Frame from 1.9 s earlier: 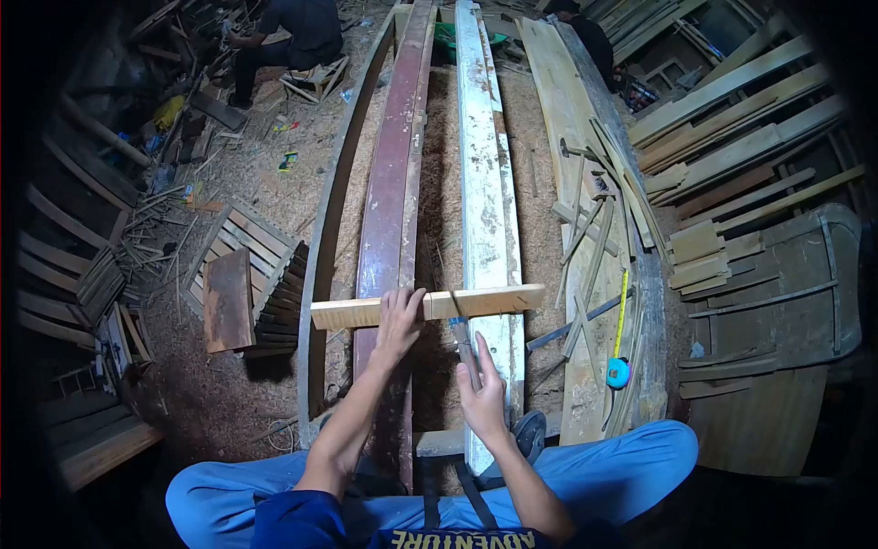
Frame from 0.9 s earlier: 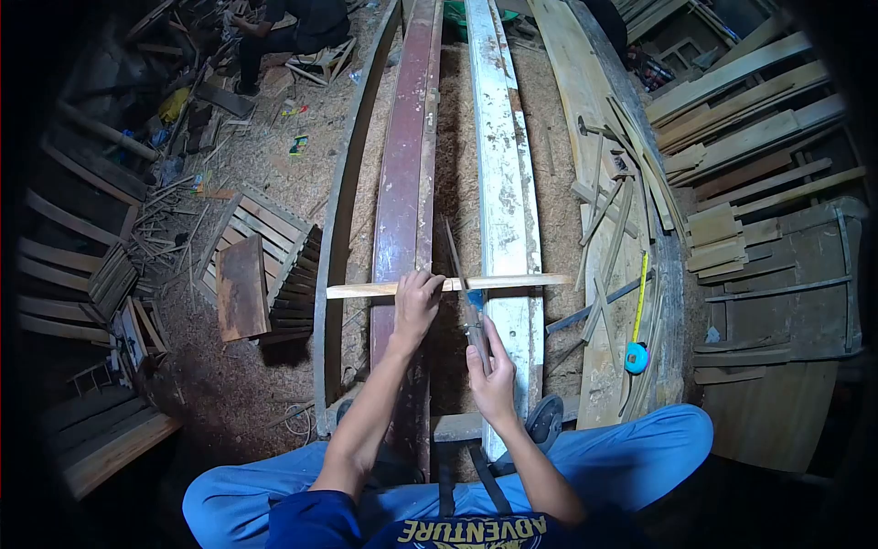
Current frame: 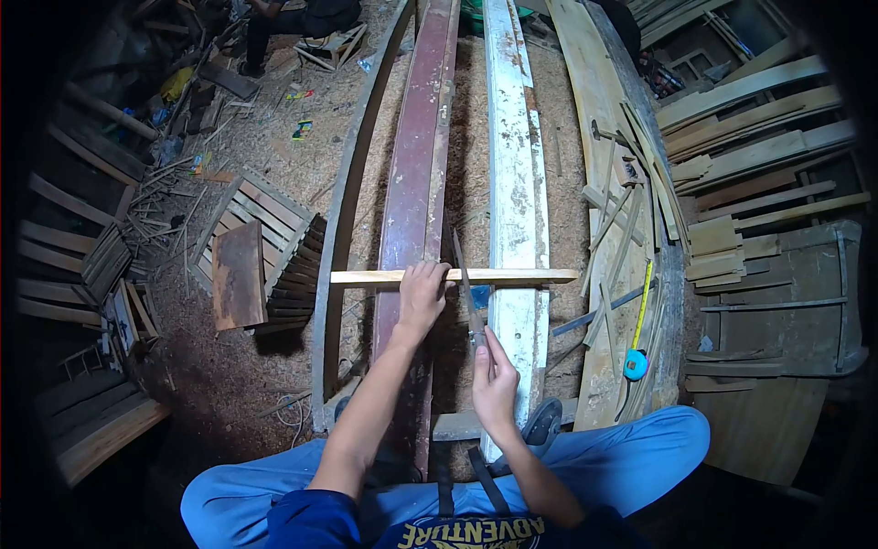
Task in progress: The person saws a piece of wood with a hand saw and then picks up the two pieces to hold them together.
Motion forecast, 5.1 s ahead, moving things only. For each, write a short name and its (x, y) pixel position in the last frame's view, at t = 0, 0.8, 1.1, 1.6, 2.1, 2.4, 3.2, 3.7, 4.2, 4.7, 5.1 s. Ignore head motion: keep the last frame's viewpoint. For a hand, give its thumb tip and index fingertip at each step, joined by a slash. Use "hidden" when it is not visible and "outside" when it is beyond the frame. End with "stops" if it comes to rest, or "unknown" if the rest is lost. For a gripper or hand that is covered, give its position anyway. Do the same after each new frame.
hand saw: (469, 299) (466, 307) (469, 314) (472, 317) (472, 305) (471, 317) (481, 303) (464, 283) (466, 284) (488, 302) (488, 311)
left hand: (448, 280)/(447, 265) (438, 296)/(448, 278) (438, 287)/(446, 262) (440, 290)/(448, 263) (448, 278)/(448, 261) (448, 280)/(448, 266) (445, 289)/(449, 268) (451, 299)/(451, 280) (447, 304)/(454, 274) (450, 297)/(458, 274) (451, 288)/(455, 272)
right hand: (480, 346)/(490, 324) (476, 355)/(487, 334) (474, 353)/(482, 331) (478, 368)/(490, 347) (482, 350)/(490, 330) (474, 369)/(485, 347) (500, 327)/(512, 300) (467, 302)/(476, 288) (473, 339)/(485, 318) (488, 327)/(503, 307) (499, 348)/(509, 328)

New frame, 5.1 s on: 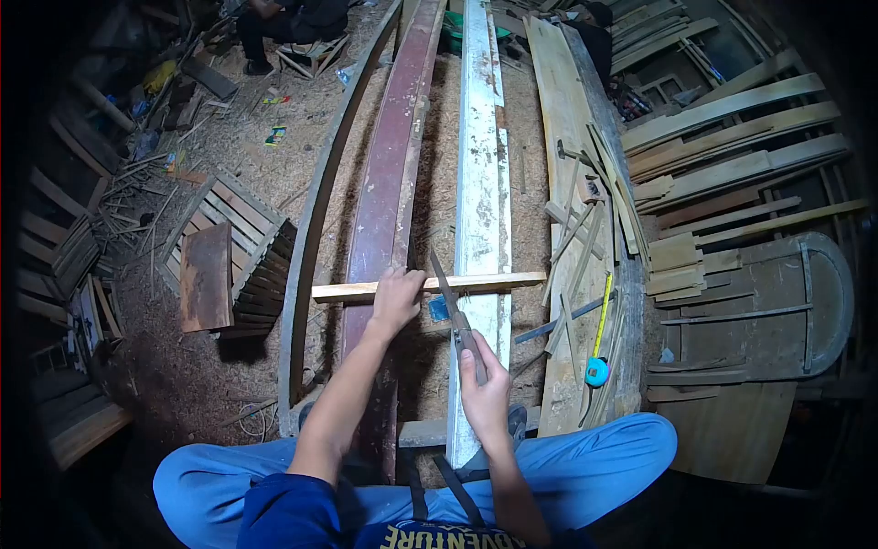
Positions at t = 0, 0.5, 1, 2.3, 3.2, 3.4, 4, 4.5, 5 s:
hand saw: (456, 313) (442, 292) (438, 277) (452, 320) (465, 324) (458, 324) stops
left hand: (417, 294)/(422, 279) (425, 314)/(430, 297) (415, 310)/(420, 289) (417, 302)/(421, 288) stops
right hand: (466, 348)/(475, 330) (444, 306)/(448, 291) (443, 312)/(452, 296) (457, 364)/(471, 342) (475, 368)/(484, 349) (470, 369)/(480, 351) (475, 372)/(482, 354) (476, 373)/(484, 355) (470, 374)/(477, 355)

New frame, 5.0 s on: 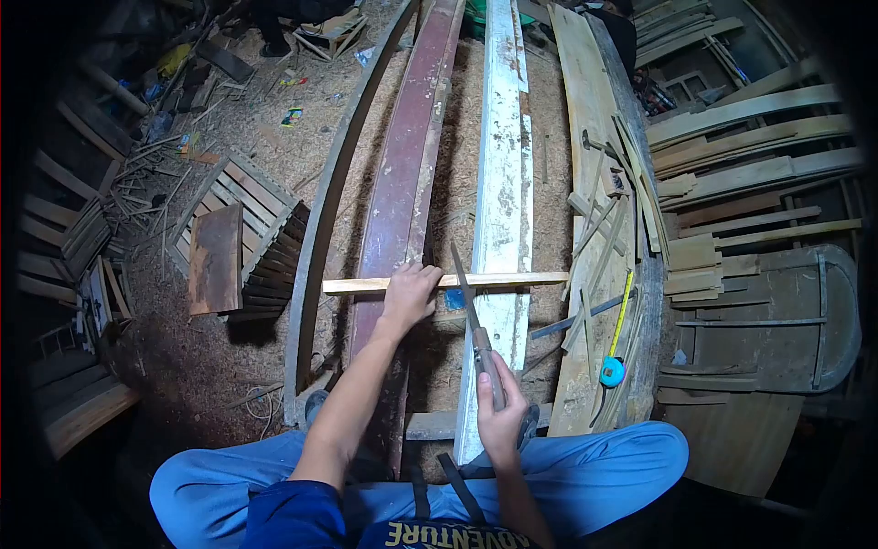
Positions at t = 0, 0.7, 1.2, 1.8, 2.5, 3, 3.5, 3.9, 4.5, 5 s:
hand saw: (475, 321) (467, 305) (463, 292) (474, 297) (475, 318) (463, 290) (464, 302) (464, 302) (461, 293) (466, 292)
right hand: (485, 372)/(493, 351) (476, 334)/(483, 318) (471, 335)/(481, 319) (477, 330)/(491, 307) (481, 359)/(495, 334) (460, 320)/(472, 296) (460, 357)/(475, 334) (466, 350)/(481, 329) (462, 348)/(476, 330) (474, 333)/(485, 312)

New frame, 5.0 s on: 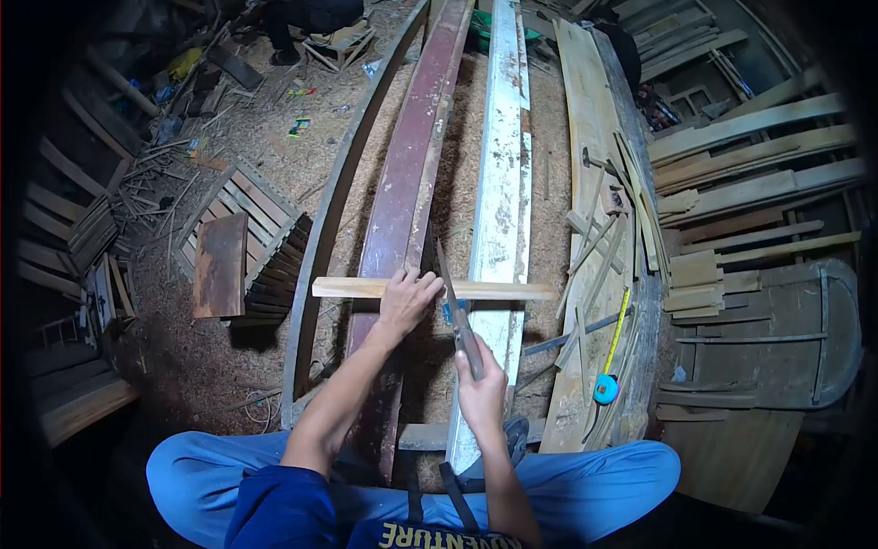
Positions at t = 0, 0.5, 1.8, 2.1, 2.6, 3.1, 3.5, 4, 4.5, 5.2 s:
hand saw: (457, 309) (451, 314) (448, 301) (447, 299) (450, 320) (451, 329) (450, 326) (451, 327) (447, 302) (448, 299)
left hand: (430, 295)/(434, 283) (428, 301)/(431, 285) (419, 282)/(418, 243) (418, 279)/(416, 241) (418, 280)/(413, 243) (413, 271)/(405, 236) stops
right hand: (463, 349)/(475, 329) (449, 361)/(466, 338) (449, 351)/(465, 333) (447, 341)/(461, 321) (451, 368)/(464, 349) (451, 378)/(467, 358) (451, 378)/(464, 354) (453, 373)/(467, 352) (447, 346)/(461, 326) (450, 354)/(462, 333)

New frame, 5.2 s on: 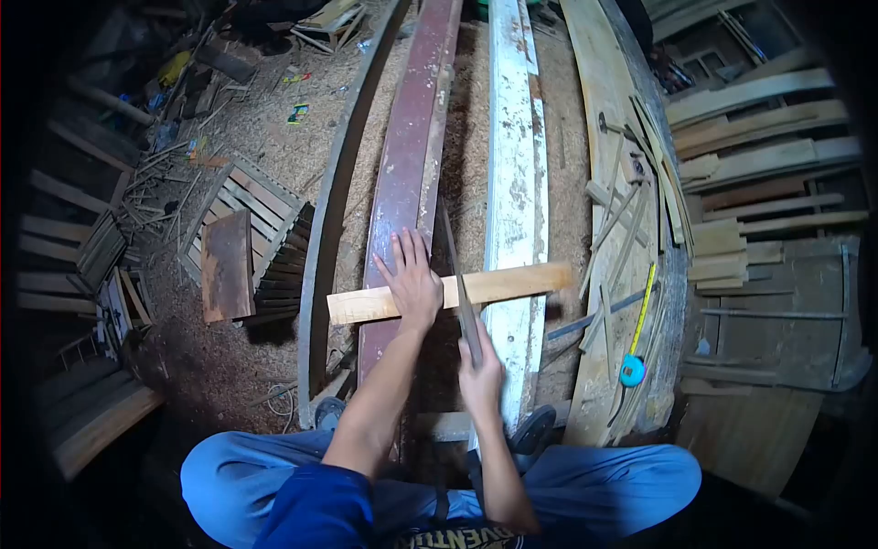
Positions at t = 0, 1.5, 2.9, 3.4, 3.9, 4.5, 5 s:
hand saw: (462, 288) (468, 324) (529, 302) (515, 308) (506, 314) (481, 314) (492, 297)
left hand: (423, 264)/(412, 228) (419, 261)/(400, 227) (440, 294)/(448, 274) (443, 295)/(450, 278) (451, 285)/(450, 274) (453, 305)/(447, 264) (437, 258)/(432, 226)
right hand: (467, 348)/(479, 324) (470, 380)/(487, 356) (533, 362)/(552, 329) (514, 365)/(532, 336) (505, 367)/(521, 339) (480, 365)/(497, 340) (487, 347)/(505, 324)

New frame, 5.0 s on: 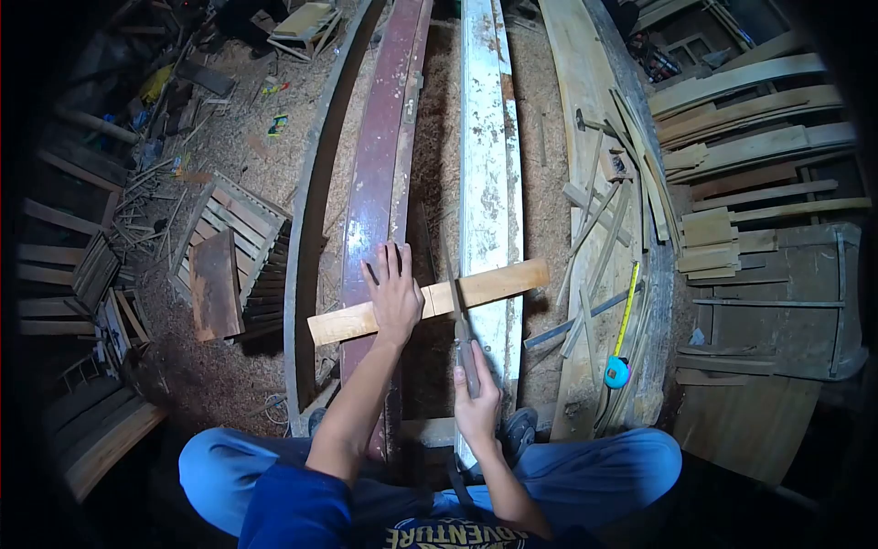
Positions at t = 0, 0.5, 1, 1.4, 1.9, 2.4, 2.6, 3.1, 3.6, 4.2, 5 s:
hand saw: (458, 316) (465, 316) (485, 262) (493, 225) stops
light wooden plank: (431, 301) (428, 306) (423, 307) (403, 332) (436, 335) (444, 341) (437, 341) (424, 345) (430, 345) (432, 334) (306, 324)
left hand: (408, 274)/(401, 243) (431, 315)/(415, 291) (414, 310)/(414, 301) (393, 334)/(388, 320) (417, 362)/(411, 296) (355, 331)/(342, 317) (354, 323)/(334, 321) (338, 323)/(326, 323) (389, 352)/(338, 334) (409, 340)/(353, 315) (341, 275)/(315, 292)
right hand: (456, 364)/(474, 340) (461, 361)/(479, 336) (472, 317)/(494, 291) (463, 287)/(480, 257) (507, 332)/(494, 294) (514, 351)/(519, 341) (510, 359)/(514, 341) (505, 365)/(493, 332) (468, 352)/(503, 331) (458, 336)/(502, 320) (557, 280)/(555, 291)

